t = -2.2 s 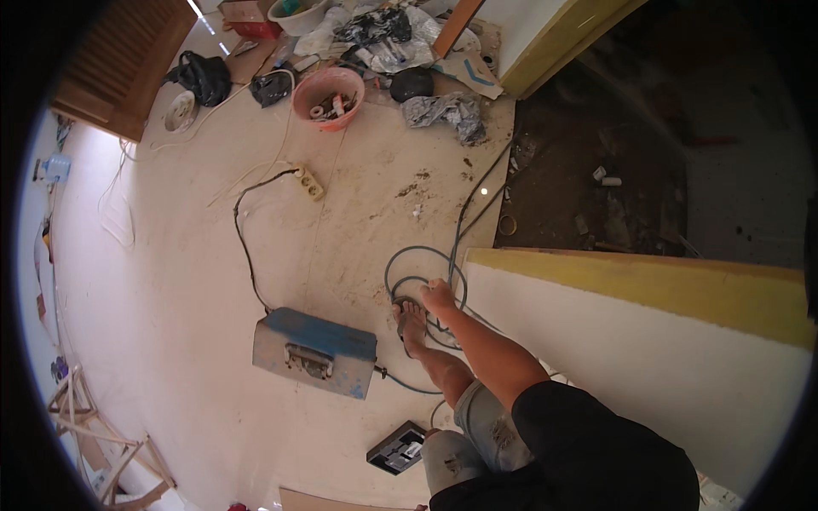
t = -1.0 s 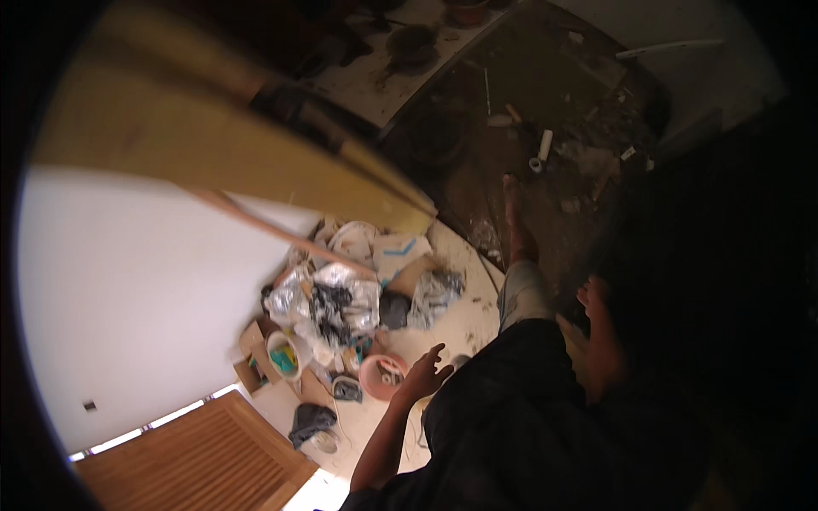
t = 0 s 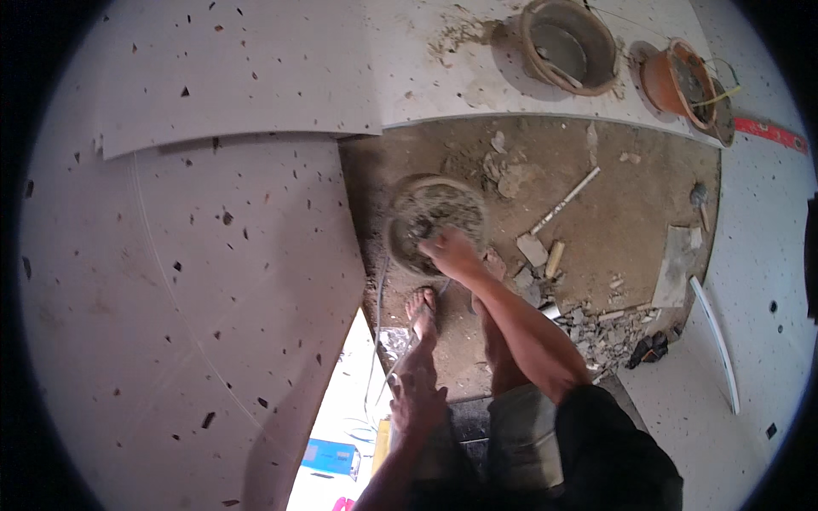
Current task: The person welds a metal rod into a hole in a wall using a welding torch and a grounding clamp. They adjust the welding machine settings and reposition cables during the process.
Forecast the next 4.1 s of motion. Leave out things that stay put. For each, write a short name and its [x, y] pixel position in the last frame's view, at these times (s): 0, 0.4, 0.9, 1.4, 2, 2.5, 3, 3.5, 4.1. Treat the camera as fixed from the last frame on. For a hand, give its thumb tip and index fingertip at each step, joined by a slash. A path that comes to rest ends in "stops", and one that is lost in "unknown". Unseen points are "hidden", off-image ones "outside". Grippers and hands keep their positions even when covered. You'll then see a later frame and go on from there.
bucket of wet mortar: [436, 225] [520, 201] [563, 172] [563, 172] hidden hidden hidden hidden hidden
long blue-grey welding cable: [382, 287] [382, 287] [436, 254] [425, 339] outside outside outside outside outside
left hand: [442, 391]/[423, 364] [413, 272]/[385, 262] [458, 284]/[430, 274] [457, 307]/[450, 305] [345, 473]/[350, 472] [313, 508]/[322, 503] outside outside outside
right hand: [430, 238]/[447, 246] [557, 212]/[575, 227] [604, 174]/[608, 163] [455, 331]/[445, 306] [344, 510]/[342, 503] unknown

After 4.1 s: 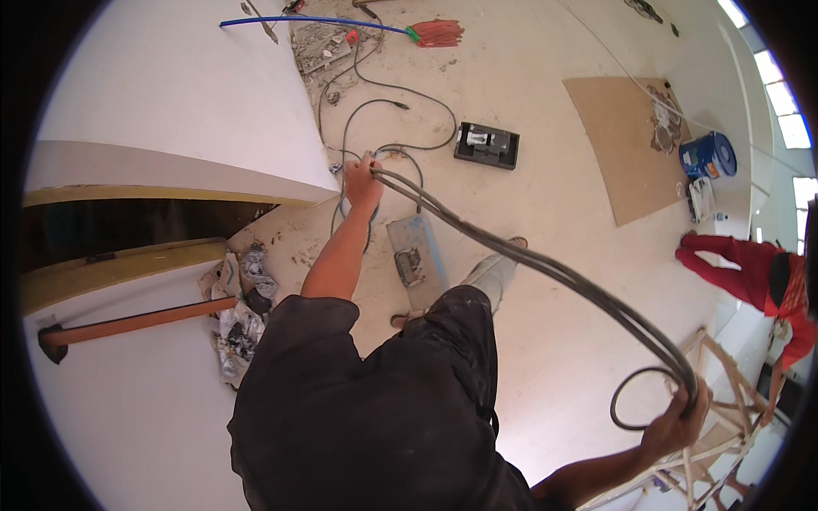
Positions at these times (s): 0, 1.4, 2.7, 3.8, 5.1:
long blue-grey welding cable: [537, 262] outside outside outside [430, 139]
left hand: [381, 163]/[374, 165] outside outside [556, 15]/[558, 41] [476, 149]/[469, 155]
right hand: [687, 390]/[696, 377] outside outside outside [393, 99]/[389, 102]

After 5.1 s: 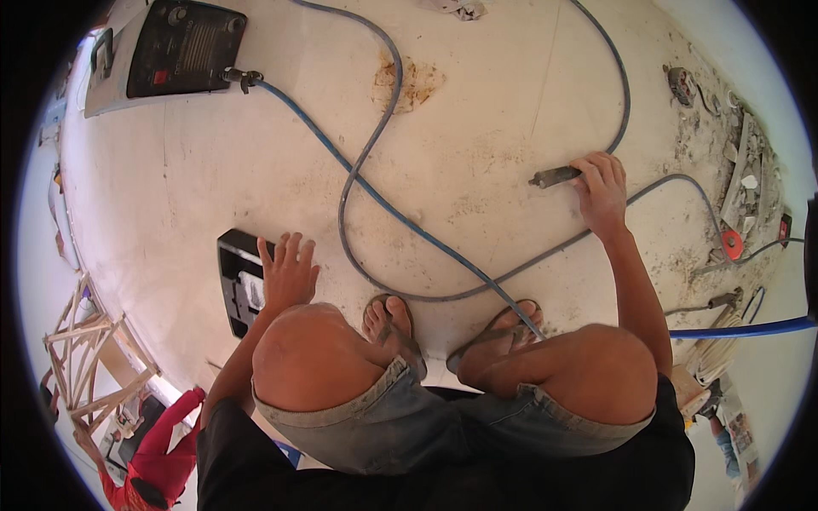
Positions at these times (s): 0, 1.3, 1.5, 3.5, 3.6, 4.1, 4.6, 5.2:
grey ground cable with black plug: [569, 172] [414, 255] [409, 250] hidden hidden hidden [314, 34] [250, 24]
left hand: [322, 266]/[314, 244] [61, 224]/[98, 227] [320, 214]/[315, 211] [270, 107]/[219, 103] [274, 93]/[243, 97] [362, 86]/[338, 78] [333, 144]/[319, 141] [274, 100]/[262, 108]
right hand: [576, 176]/[577, 161] [427, 252]/[426, 233] [430, 251]/[426, 235] unknown

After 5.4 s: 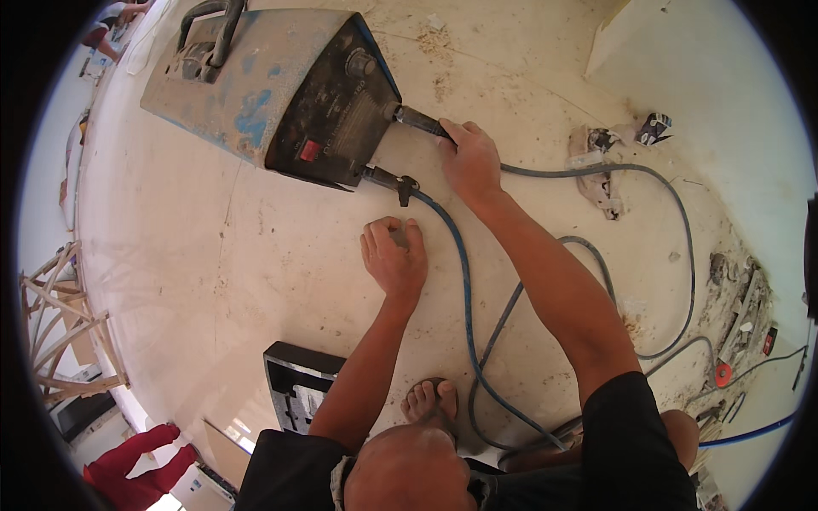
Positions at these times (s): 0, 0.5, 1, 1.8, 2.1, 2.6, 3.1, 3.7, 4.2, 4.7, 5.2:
grey ground cable with black plug: [428, 124] [422, 128] [418, 124] [415, 122] [423, 123] [417, 122] [412, 119] [402, 118] [418, 118] [416, 122] [411, 121]
right hand: [441, 139]/[444, 120] [436, 148]/[438, 128] [429, 127]/[438, 136] [413, 132]/[425, 122] [419, 134]/[427, 113] [415, 136]/[428, 126] [408, 131]/[418, 121] [402, 133]/[412, 118] [429, 135]/[437, 115] [421, 137]/[431, 124] [420, 129]/[429, 136]

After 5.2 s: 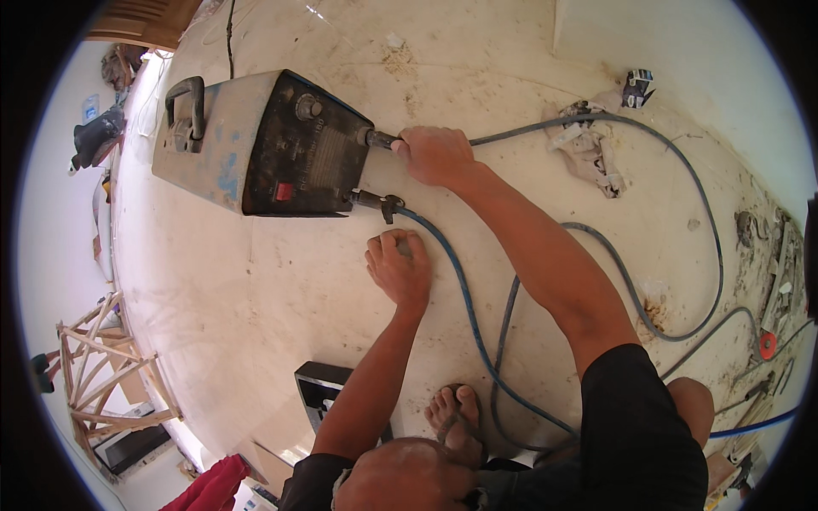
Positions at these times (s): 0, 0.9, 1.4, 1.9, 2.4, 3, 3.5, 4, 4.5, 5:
long blue-grey welding cable: [473, 319] [473, 319] [473, 319] [471, 329] [464, 328] [563, 428] stops
left hand: [411, 236]/[405, 236] [414, 237]/[408, 238] [411, 237]/[404, 236] [393, 243]/[379, 233] [395, 243]/[384, 234] [378, 244]/[365, 236] [368, 319]/[366, 305] outside [310, 219]/[243, 158] [272, 195]/[228, 147]
right hand: [399, 148]/[411, 151] [389, 149]/[402, 143] [379, 142]/[389, 124] [391, 214]/[394, 196] [390, 213]/[399, 205] [446, 241]/[448, 222] [636, 476]/[626, 474] outside outside outside

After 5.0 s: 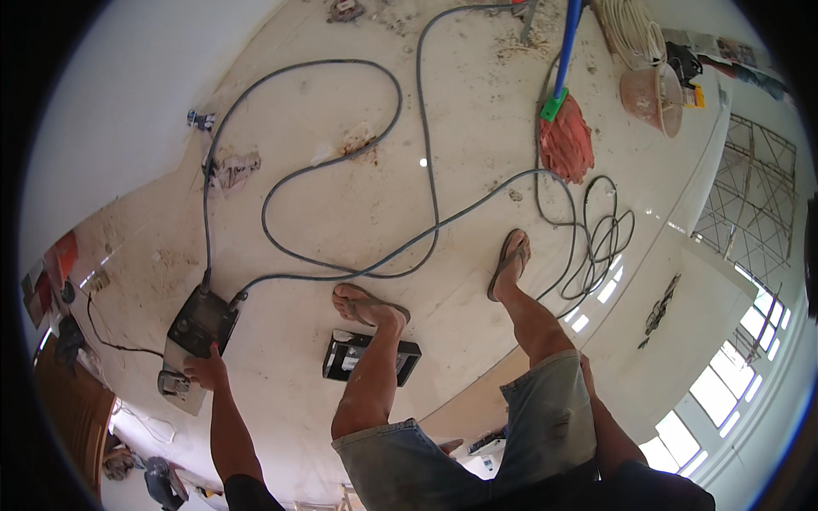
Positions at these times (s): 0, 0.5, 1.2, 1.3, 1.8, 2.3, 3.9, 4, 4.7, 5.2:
red mop with blue handle: [555, 105] [555, 105] [630, 69] [664, 71] hidden [713, 33] [692, 8] stops
black electrode holder: [586, 23] [586, 23] [586, 23] [586, 23] [586, 23] [586, 23] [631, 17] [640, 15] [676, 8] hidden
left hand: [213, 346]/[184, 362] [385, 377]/[371, 384] outside outside/[626, 9] unknown
right hand: [570, 366]/[567, 364] [616, 309]/[607, 312] [706, 121]/[696, 124] [710, 108]/[702, 103] unknown

